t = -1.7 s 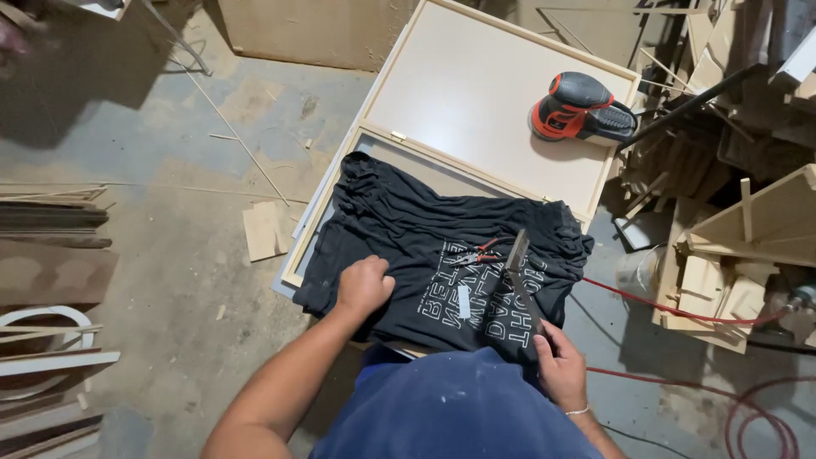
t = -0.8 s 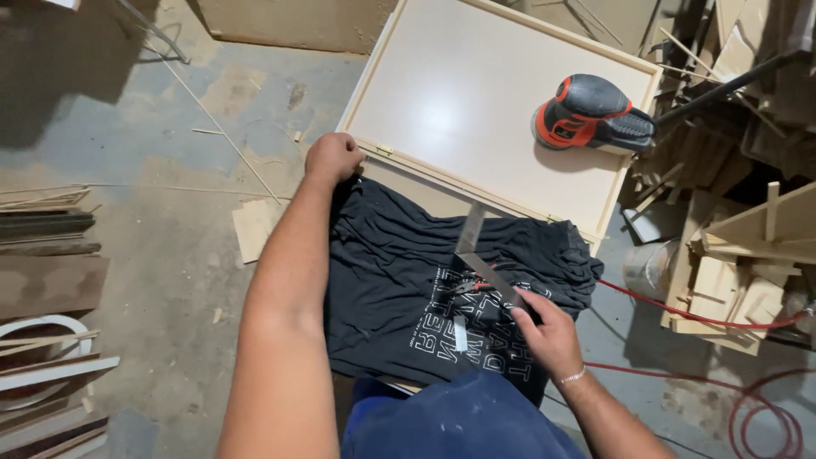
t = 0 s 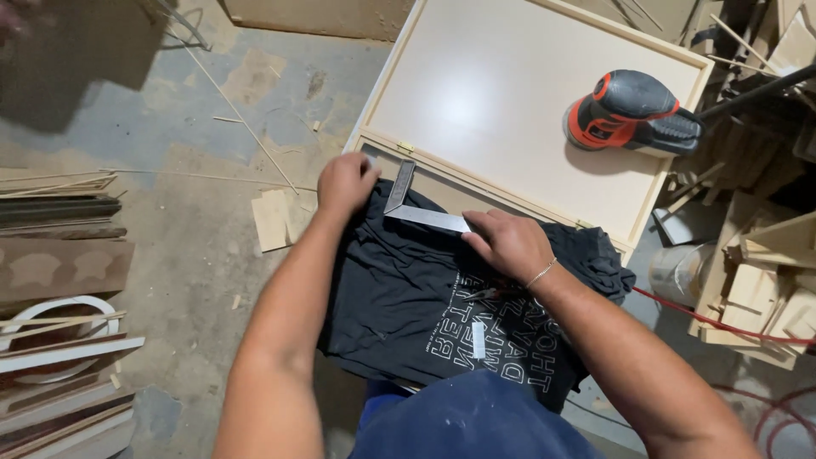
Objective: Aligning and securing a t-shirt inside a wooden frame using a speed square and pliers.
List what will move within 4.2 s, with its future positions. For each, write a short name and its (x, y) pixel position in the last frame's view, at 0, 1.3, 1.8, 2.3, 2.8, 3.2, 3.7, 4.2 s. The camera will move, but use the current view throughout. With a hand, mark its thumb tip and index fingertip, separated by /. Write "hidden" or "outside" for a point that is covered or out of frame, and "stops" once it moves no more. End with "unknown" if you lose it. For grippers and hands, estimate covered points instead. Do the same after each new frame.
metal try square: (416, 217) (382, 222) (381, 216) (382, 221) (386, 224) (385, 218) stops
left hand: (377, 172)/(366, 172) (385, 152)/(379, 140) (383, 146)/(377, 139) (379, 142)/(383, 136) (380, 141)/(379, 133) (380, 144)/(378, 135) (376, 144)/(374, 142) (379, 148)/(372, 143)
right hand: (467, 234)/(464, 215) (428, 252)/(418, 229) (427, 242)/(416, 222) (423, 246)/(411, 226) (424, 249)/(413, 229) (428, 245)/(415, 224) stops

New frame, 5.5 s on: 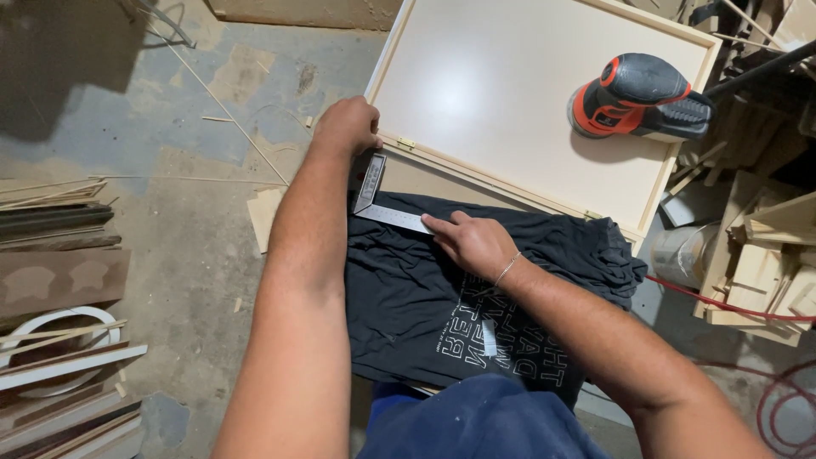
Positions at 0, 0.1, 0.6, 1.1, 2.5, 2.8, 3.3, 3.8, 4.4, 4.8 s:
left hand: (379, 146)/(371, 137) (379, 145)/(371, 137) (381, 142)/(372, 139) (351, 132)/(346, 140) (336, 181)/(329, 186) (336, 181)/(329, 187) (335, 181)/(329, 187) (337, 182)/(330, 188) (337, 183)/(330, 197) (338, 182)/(330, 197)
right hand: (439, 238)/(423, 217) (438, 240)/(423, 218) (437, 239)/(423, 219) (428, 240)/(413, 218) (422, 239)/(411, 217) (422, 241)/(410, 220) (430, 236)/(416, 216) (433, 240)/(418, 221) (436, 241)/(420, 224) (441, 226)/(426, 207)

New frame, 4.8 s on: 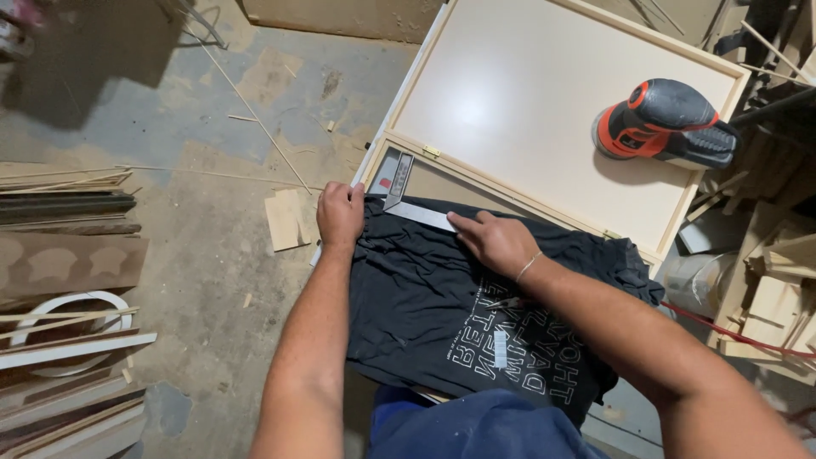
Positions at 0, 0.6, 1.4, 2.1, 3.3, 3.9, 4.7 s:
metal try square: (412, 213) (419, 209) (411, 220) (415, 253) (419, 289) (417, 288) (410, 226)
left hand: (362, 187)/(352, 201) (362, 187)/(352, 201) (362, 187)/(352, 201) (364, 183)/(362, 188) (403, 163)/(402, 160) (405, 164)/(401, 163) (405, 151)/(397, 151)
right hand: (462, 236)/(448, 216) (467, 232)/(454, 213) (466, 240)/(449, 222) (478, 269)/(461, 255) (476, 316)/(464, 297) (472, 316)/(461, 297) (460, 257)/(451, 236)

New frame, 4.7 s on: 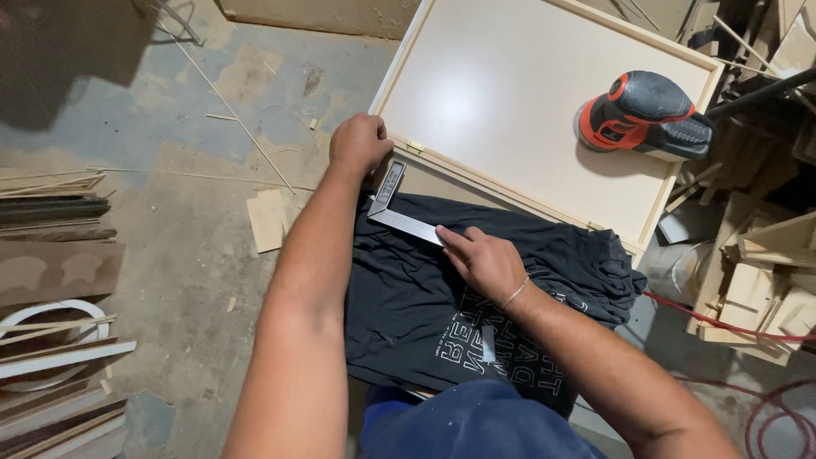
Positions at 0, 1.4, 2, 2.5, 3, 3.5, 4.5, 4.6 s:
left hand: (389, 145)/(382, 145) (390, 140)/(384, 133) (381, 145)/(363, 144) stops
right hand: (448, 251)/(438, 230) (451, 229)/(436, 210) (449, 236)/(438, 219) (452, 231)/(440, 212) (445, 245)/(430, 228) (448, 239)/(431, 221) (454, 230)/(440, 212) (452, 238)/(436, 222)

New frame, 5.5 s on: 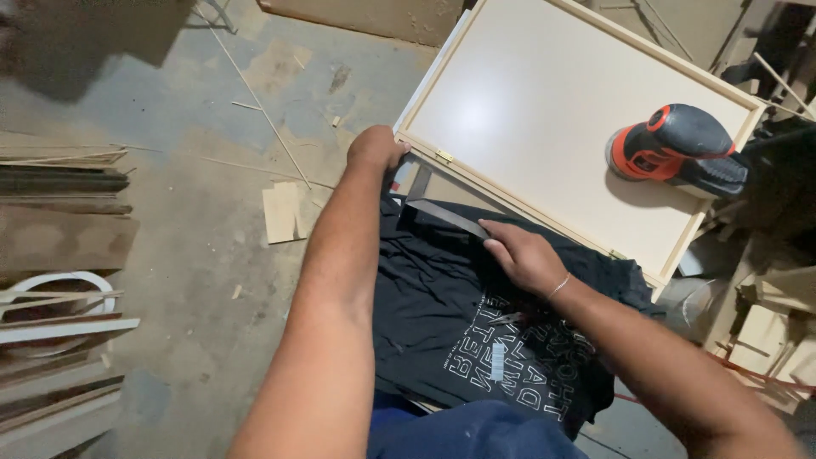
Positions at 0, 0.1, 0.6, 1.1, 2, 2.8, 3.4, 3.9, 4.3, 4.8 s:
metal try square: (436, 212) (454, 206) (536, 301) (509, 361) (385, 387) (396, 306) (368, 201) (370, 189) (365, 195) (361, 198)
black printed t-shirt: (487, 314) (487, 314) (487, 314) (467, 321) (451, 303) (428, 287) stops
left hand: (409, 148)/(390, 145) (410, 148)/(391, 146) (419, 237)/(421, 215) (378, 199)/(366, 190) (329, 247)/(329, 248) (374, 160)/(362, 155) (365, 126)/(369, 122) (393, 135)/(436, 144) (390, 135)/(430, 166) (392, 138)/(430, 165)
right hand: (486, 241)/(480, 222) (491, 248)/(480, 231) (515, 367)/(509, 344) (479, 430)/(479, 402) (321, 418)/(341, 397) (334, 331)/(343, 316) (312, 189)/(352, 206) (309, 179)/(348, 197) (306, 184)/(345, 202) (306, 183)/(343, 206)

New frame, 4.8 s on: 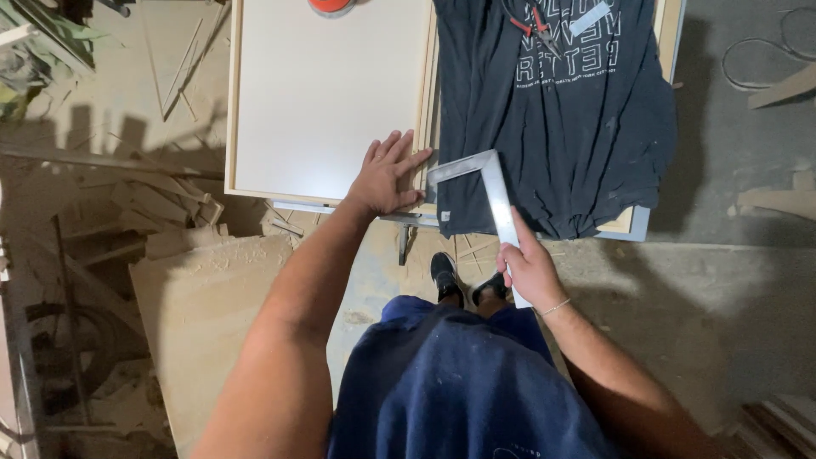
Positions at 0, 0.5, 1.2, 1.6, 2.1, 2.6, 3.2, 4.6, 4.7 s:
metal try square: (497, 193) (491, 194) (495, 197) (494, 197) (489, 196) (495, 192) (495, 187) (498, 160) (502, 153)
right hand: (509, 248)/(512, 207) (503, 252)/(506, 215) (499, 255)/(508, 219) (498, 255)/(507, 219) (499, 254)/(506, 217) (504, 251)/(509, 213) (506, 245)/(509, 209) (534, 203)/(518, 167) (537, 199)/(522, 160)

